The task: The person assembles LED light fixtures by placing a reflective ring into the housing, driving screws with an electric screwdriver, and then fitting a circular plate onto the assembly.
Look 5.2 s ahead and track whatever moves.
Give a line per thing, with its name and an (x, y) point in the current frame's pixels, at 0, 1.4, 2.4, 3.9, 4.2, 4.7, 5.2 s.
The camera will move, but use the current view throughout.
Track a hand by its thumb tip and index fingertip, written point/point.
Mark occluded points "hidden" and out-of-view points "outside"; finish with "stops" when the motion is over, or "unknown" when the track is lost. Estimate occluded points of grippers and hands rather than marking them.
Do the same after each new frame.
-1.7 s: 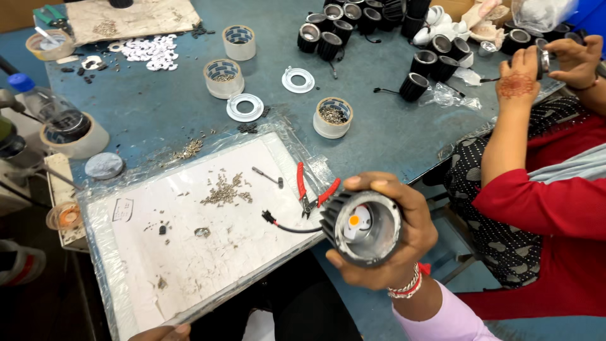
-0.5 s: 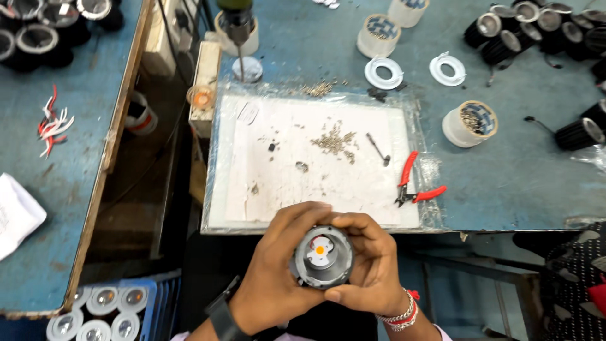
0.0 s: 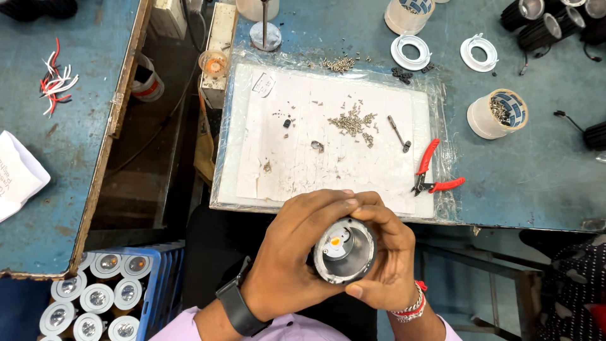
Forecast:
black round LED light housing: (343, 251) (310, 187) stops
green electric screwdriver: (265, 14) (332, 36) (438, 78) (425, 84) (416, 95) (401, 119) (413, 71)
left hand: (357, 272)/(352, 204) (320, 205)/(308, 176) (321, 208)/(308, 183) stops
right hand: (351, 285)/(352, 211) outside (469, 125)/(372, 79) (481, 124)/(368, 80) (466, 137)/(358, 95) (449, 158)/(346, 111) (490, 96)/(365, 52)

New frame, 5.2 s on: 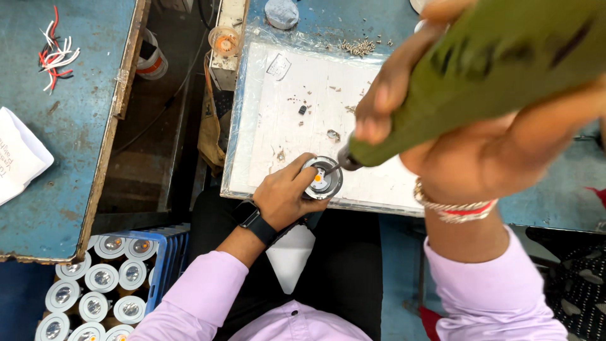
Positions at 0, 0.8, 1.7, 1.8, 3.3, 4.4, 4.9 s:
green electric screwdriver: (483, 66) hidden (352, 15) (352, 15) (352, 15) (512, 61) (464, 116)
left hand: (326, 199)/(316, 171) (314, 208)/(315, 185) (311, 203)/(311, 183) (311, 204)/(310, 184) (312, 205)/(309, 184) (316, 200)/(314, 176) (314, 202)/(317, 175)
right hand: (591, 106)/(420, 38) (340, 212)/(331, 182) (345, 196)/(331, 181) (345, 196)/(331, 182) outside (568, 115)/(401, 95) (500, 172)/(366, 124)

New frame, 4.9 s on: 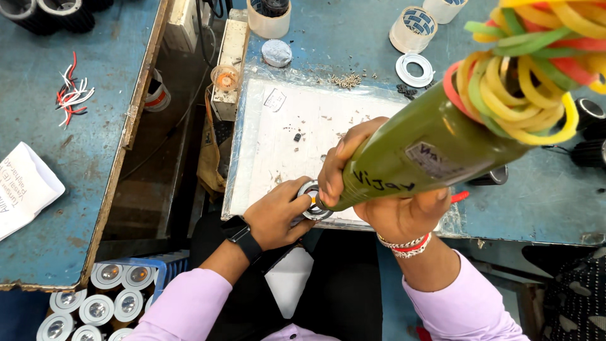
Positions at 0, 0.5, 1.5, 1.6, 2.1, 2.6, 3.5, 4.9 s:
green electric screwdriver: (426, 147) (441, 144) (439, 118) (439, 107) (396, 61) hidden hidden hidden
right hand: (449, 194)/(346, 156) (457, 196)/(349, 153) (460, 154)/(361, 130) (465, 149)/(362, 128) (375, 136)/(380, 61) (334, 223)/(326, 200) (331, 222)/(324, 200) (319, 210)/(320, 199)

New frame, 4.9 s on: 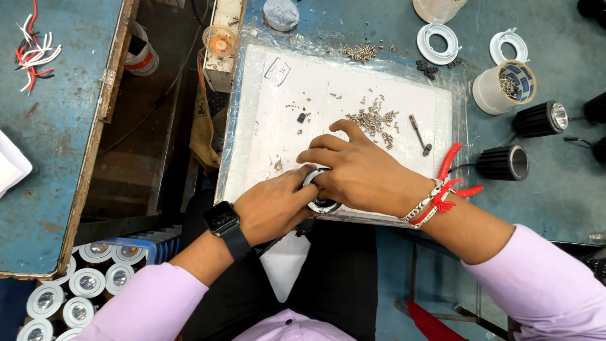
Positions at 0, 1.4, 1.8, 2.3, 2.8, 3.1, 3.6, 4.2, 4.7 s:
right hand: (322, 199)/(323, 187) (325, 191)/(325, 183) (336, 210)/(336, 189) (339, 213)/(329, 187) (340, 213)/(327, 188) (339, 214)/(330, 189) (336, 215)/(329, 190) (340, 213)/(330, 189) (332, 214)/(327, 192)

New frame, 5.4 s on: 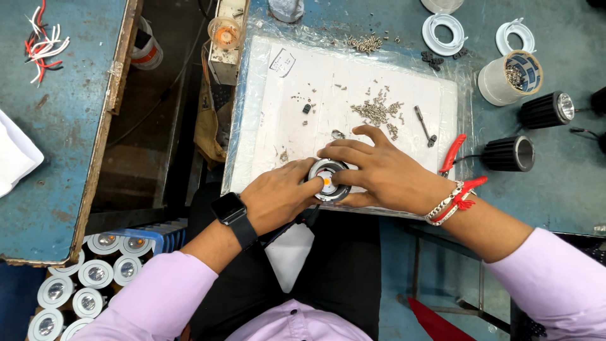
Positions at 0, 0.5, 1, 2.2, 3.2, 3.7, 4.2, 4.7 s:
black round LED light housing: (329, 180) (331, 182) (329, 181) (332, 182) (334, 179) (342, 187) stops
green electric screwdriver: hidden hidden hidden hidden hidden hidden (423, 23) (548, 28)
left hand: (317, 201)/(316, 183) (315, 201)/(319, 178) (317, 201)/(317, 183) (316, 199)/(319, 198) (332, 212)/(332, 174) (298, 152)/(294, 131) (314, 122)/(317, 113) (299, 118)/(303, 111)
right hand: (340, 205)/(333, 183) (339, 208)/(331, 184) (340, 209)/(334, 186) (344, 209)/(334, 179) (463, 57)/(483, 27) unknown

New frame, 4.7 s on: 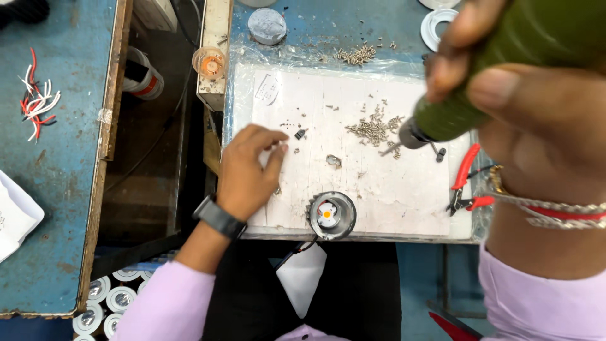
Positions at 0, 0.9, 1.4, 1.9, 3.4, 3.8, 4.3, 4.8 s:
black round LED light housing: (331, 215) (336, 216) (337, 210) (329, 217) (331, 209) (330, 207) (315, 204) (316, 206)
green electric screwdriver: (511, 66) (482, 154) (490, 146) (495, 145) (432, 135) (431, 133) (438, 121) (436, 124)
left hand: (282, 150)/(285, 141) (333, 237)/(331, 187) (332, 238)/(329, 210) (322, 244)/(324, 210) (316, 234)/(323, 208) (318, 232)/(323, 205) (329, 222)/(320, 197) (325, 216)/(316, 210)
right hand: (498, 91)/(486, 61) (570, 141)/(550, 143) (547, 181)/(468, 129) outside/(471, 146) (546, 162)/(419, 126) (545, 160)/(422, 123) (569, 144)/(428, 106) (578, 155)/(427, 103)

